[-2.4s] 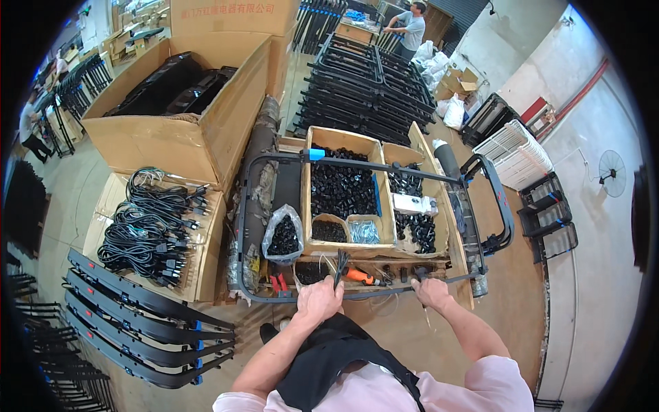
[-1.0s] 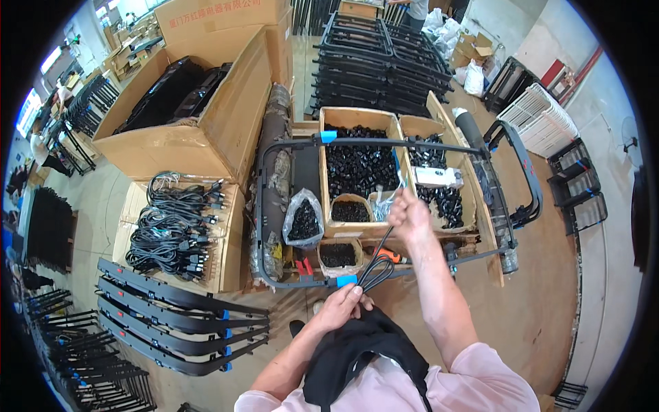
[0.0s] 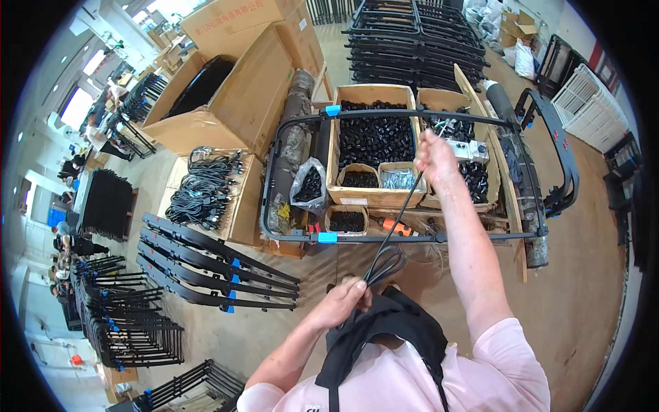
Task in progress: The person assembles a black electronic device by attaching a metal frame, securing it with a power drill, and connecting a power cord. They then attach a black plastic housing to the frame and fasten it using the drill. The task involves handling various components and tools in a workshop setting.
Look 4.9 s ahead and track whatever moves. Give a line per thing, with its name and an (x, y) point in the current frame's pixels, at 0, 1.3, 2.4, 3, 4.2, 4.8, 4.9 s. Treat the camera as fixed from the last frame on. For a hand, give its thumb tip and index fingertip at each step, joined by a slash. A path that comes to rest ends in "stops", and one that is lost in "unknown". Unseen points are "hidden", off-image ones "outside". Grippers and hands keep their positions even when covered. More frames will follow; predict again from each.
black power cord: (381, 266) (340, 299) (305, 268) (308, 265) (303, 265) stops
left hand: (363, 283)/(368, 297) (323, 273)/(333, 277) (296, 249)/(301, 253) (298, 247)/(303, 251) (308, 282)/(311, 279) (301, 280)/(308, 285) (299, 279)/(306, 283)
right hand: (429, 130)/(422, 137) (353, 306)/(351, 303) (309, 276)/(312, 274) (311, 274)/(315, 274) (294, 256)/(295, 263) (296, 228)/(303, 235) (303, 220)/(304, 227)

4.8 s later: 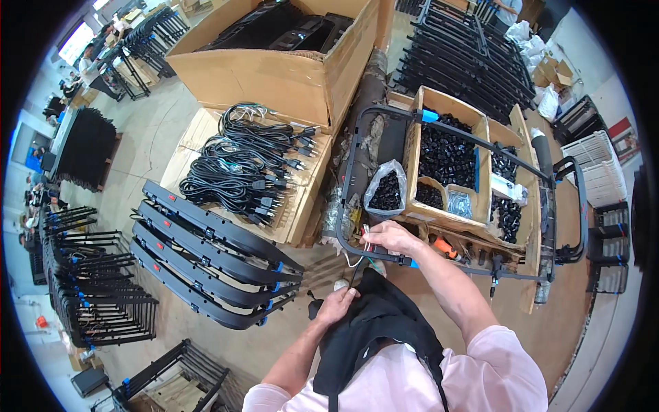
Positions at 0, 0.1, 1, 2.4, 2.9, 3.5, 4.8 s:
black power cord: (353, 276) (355, 274) (356, 262) (353, 234) (358, 237) (359, 238) (356, 260)
small black cord clip: hidden hidden hidden hidden hidden (383, 189) (360, 263)
left hand: (353, 292)/(355, 295) (353, 291)/(356, 294) (355, 278)/(358, 279) (356, 256)/(360, 260) (359, 254)/(363, 249) (359, 257)/(362, 254) (359, 255)/(358, 260)
right hand: (365, 238)/(366, 244) (370, 228)/(368, 235) (372, 194)/(367, 204) (351, 209)/(351, 207) (391, 188)/(387, 188) (387, 194)/(383, 185) (368, 256)/(362, 257)

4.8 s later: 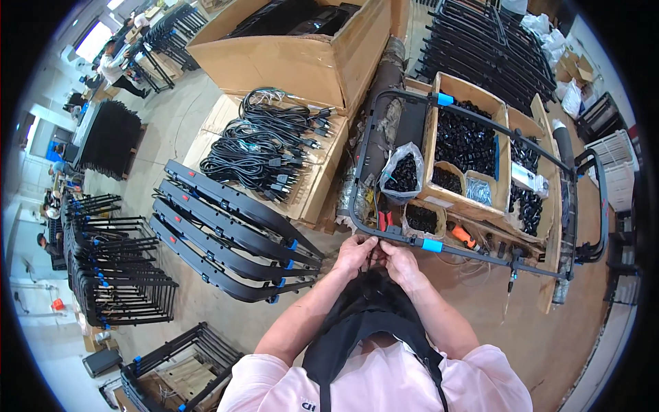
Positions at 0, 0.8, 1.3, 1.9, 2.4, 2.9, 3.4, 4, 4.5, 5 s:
black power cord: (372, 242) (373, 244) (371, 247) (367, 247) (365, 250) (372, 251) (376, 251) (386, 258) (371, 246) (369, 244)
red-handled pliers: (385, 218) (385, 218) (385, 218) (385, 218) (385, 218) (385, 218) (396, 223) (399, 278) (389, 279) (390, 274)
left hand: (375, 236)/(374, 242) (374, 247)/(375, 252) (370, 253)/(373, 248) (367, 251)/(374, 254) (367, 253)/(372, 255) (366, 259)/(370, 260) (371, 260)/(371, 267) (379, 253)/(385, 257) (369, 253)/(375, 257) (371, 250)/(375, 257)
right hand: (384, 238)/(378, 240) (378, 246)/(371, 240) (382, 245)/(375, 238) (373, 247)/(368, 243) (373, 251)/(372, 247) (381, 264)/(384, 251) (384, 220)/(393, 210) (397, 288)/(404, 267) (388, 291)/(393, 263) (388, 293)/(392, 261)

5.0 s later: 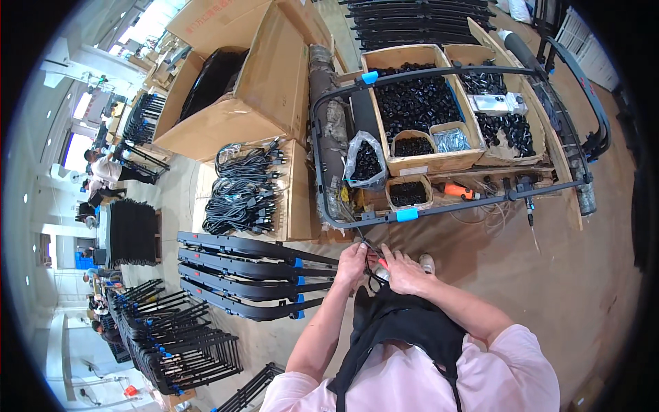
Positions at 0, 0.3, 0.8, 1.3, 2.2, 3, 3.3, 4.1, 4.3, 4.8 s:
black power cord: (361, 238) (357, 237) (358, 232) (363, 237) (359, 241) (361, 242) (360, 235) (367, 195) stops
red-handled pliers: (379, 259) (378, 263) (375, 257) (362, 261) (365, 255) (380, 218) (374, 214) stops
black vented plastic housing: hidden hidden hidden hidden hidden hidden hidden (196, 88) (199, 90) (184, 82)
left hand: (365, 243)/(373, 248) (362, 246)/(370, 246) (339, 218)/(340, 222) (362, 206)/(350, 206) (362, 199)/(356, 205) (361, 202)/(354, 210) (359, 204)/(352, 207) (188, 109)/(185, 111) (192, 108)/(191, 109) (175, 88)/(171, 90)
right hand: (394, 277)/(388, 245) (389, 283)/(387, 243) (385, 278)/(375, 241) (372, 276)/(367, 242) (362, 272)/(368, 241) (377, 236)/(386, 230) (371, 234)/(376, 229) (459, 232)/(459, 233) (471, 229)/(474, 222) (435, 194)/(435, 185)

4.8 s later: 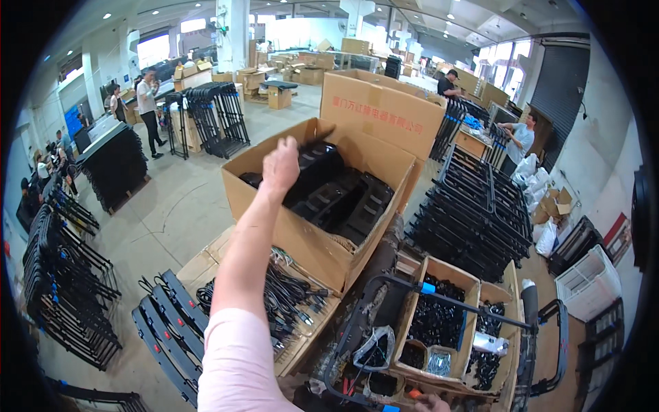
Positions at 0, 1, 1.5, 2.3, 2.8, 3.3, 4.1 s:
black vented plastic housing: (299, 149) (365, 336) stops
orange power drill: (416, 394) (416, 394) (416, 396) (416, 399) (434, 399) outside outside
left hand: (294, 153)/(289, 149) (339, 377)/(327, 359) (331, 373)/(322, 357) (384, 395)/(385, 383) (388, 387)/(385, 386) (391, 378)/(393, 383) (384, 386)/(386, 385)
right hand: (418, 404)/(419, 397) (374, 345)/(373, 341) (386, 350)/(391, 343) (412, 394)/(405, 395) (435, 392)/(430, 392) outside outside/(453, 405)

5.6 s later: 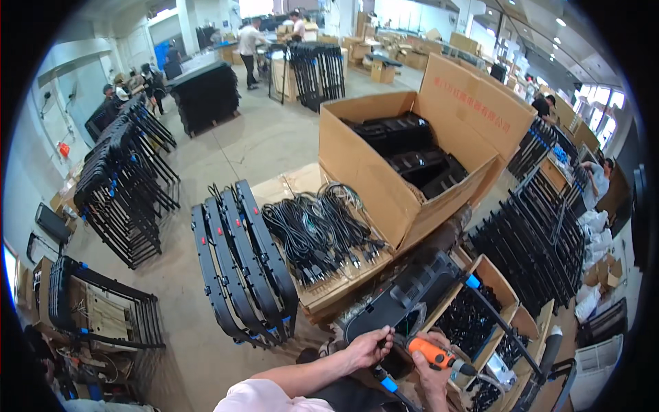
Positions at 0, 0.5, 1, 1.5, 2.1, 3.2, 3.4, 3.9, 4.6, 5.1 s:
orange power drill: (432, 353) (434, 314) (427, 285) (413, 284) (428, 331) (412, 387) (403, 383) (395, 379) (398, 375) (377, 361)
left hand: (386, 327)/(392, 332) (382, 332)/(392, 337) (383, 329)/(392, 335) (385, 332)/(394, 337) (378, 327)/(383, 333) (365, 382)/(371, 385) (363, 378)/(366, 379) (363, 367)/(367, 374) (359, 355)/(369, 360) (360, 359)/(367, 364)
right hand: (415, 354)/(430, 336) (417, 313)/(432, 296) (412, 285)/(423, 271) (399, 287)/(405, 274) (412, 334)/(425, 315) (396, 388)/(406, 370) (385, 385)/(394, 367) (379, 382)/(384, 367) (380, 378)/(388, 358) (362, 365)/(367, 350)

